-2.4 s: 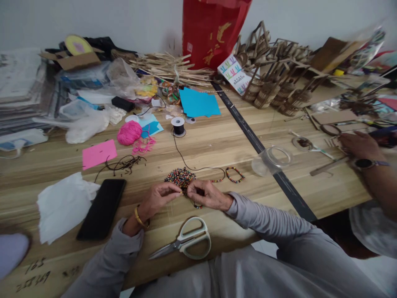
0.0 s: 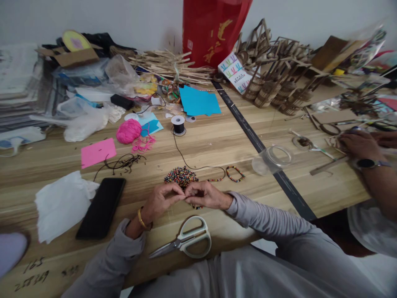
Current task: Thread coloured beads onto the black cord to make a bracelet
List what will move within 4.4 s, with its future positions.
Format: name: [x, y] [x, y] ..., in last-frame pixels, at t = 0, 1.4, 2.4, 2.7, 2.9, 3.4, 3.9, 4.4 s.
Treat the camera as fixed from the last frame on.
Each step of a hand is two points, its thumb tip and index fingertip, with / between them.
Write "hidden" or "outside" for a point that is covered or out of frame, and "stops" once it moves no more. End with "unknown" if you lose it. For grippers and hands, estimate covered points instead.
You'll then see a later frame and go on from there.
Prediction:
left hand: [186, 197]/[183, 199] [184, 193]/[185, 196] [181, 191]/[182, 190] [182, 193]/[183, 190] [182, 193]/[183, 190] [184, 193]/[184, 192] [185, 194]/[185, 193] [186, 195]/[187, 194]
right hand: [185, 203]/[187, 200] [189, 190]/[191, 192] [190, 192]/[190, 195] [190, 193]/[191, 196] stops

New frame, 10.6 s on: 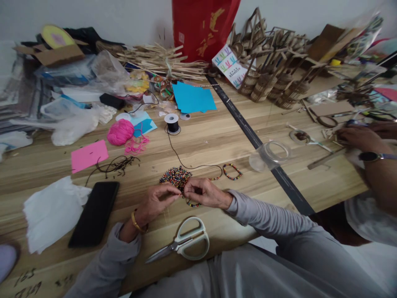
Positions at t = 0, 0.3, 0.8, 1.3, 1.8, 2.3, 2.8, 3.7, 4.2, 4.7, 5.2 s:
black cord strung with coloured beads: [194, 204] [193, 204] [193, 205] [192, 207] [192, 208] [192, 204] [192, 202] [198, 193] [198, 186] [196, 187] [191, 201]
left hand: [179, 197]/[181, 196] [179, 196]/[181, 195] [180, 196]/[182, 196] [181, 198]/[182, 198] [183, 198]/[181, 201] [180, 198]/[177, 201] [182, 198]/[180, 201] [190, 201]/[188, 203] [186, 201]/[186, 201] [184, 200]/[184, 202] [171, 205]/[171, 209]
right hand: [185, 195]/[186, 197] [185, 195]/[186, 197] [185, 197]/[186, 198] [183, 199]/[185, 199] [183, 201]/[184, 200] [187, 207]/[186, 204] [184, 206]/[184, 207] [200, 181]/[199, 179] [220, 177]/[219, 177] [218, 178]/[217, 181] [214, 185]/[215, 190]

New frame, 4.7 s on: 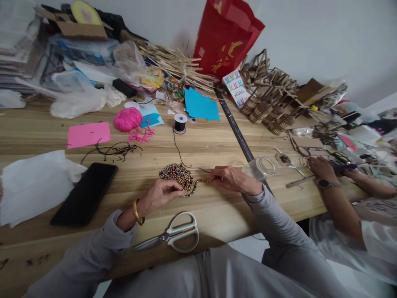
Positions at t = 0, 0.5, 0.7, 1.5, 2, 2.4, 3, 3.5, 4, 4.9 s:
black cord strung with coloured beads: [196, 184] [193, 194] [190, 201] [192, 208] [188, 207] [185, 208] [184, 207] [185, 210] [179, 209] [174, 212]
left hand: [184, 193]/[183, 195] [174, 195]/[172, 199] [175, 196]/[171, 203] [183, 206]/[184, 210] [180, 200]/[184, 203] [179, 198]/[182, 201] [176, 194]/[176, 195] [184, 195]/[180, 197] [191, 191]/[188, 195] [189, 198]/[183, 198]
right hand: [216, 179]/[215, 182] [215, 183]/[215, 188] [208, 190]/[209, 195] [194, 192]/[191, 197] [186, 189]/[185, 192] [186, 187]/[185, 190] [200, 187]/[199, 190] [199, 193]/[199, 195] [191, 193]/[190, 194] [195, 192]/[194, 192]

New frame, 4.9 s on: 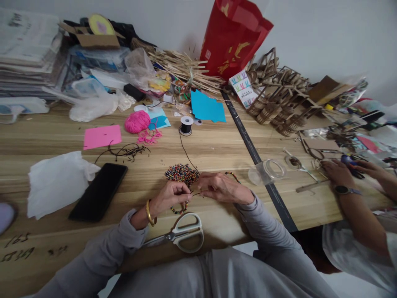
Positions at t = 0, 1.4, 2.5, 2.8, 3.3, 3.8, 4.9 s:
black cord strung with coloured beads: [179, 212] [182, 213] [189, 204] [189, 202] [182, 205] stops
left hand: [195, 199]/[188, 199] [189, 193]/[186, 195] [180, 182]/[178, 185] [181, 184]/[179, 187] [191, 192]/[187, 196] stops
right hand: [200, 194]/[200, 193] [197, 197]/[196, 202] [206, 197]/[204, 201] [204, 198]/[203, 201] [193, 195]/[193, 196] [189, 192]/[192, 192] [194, 195]/[192, 194]

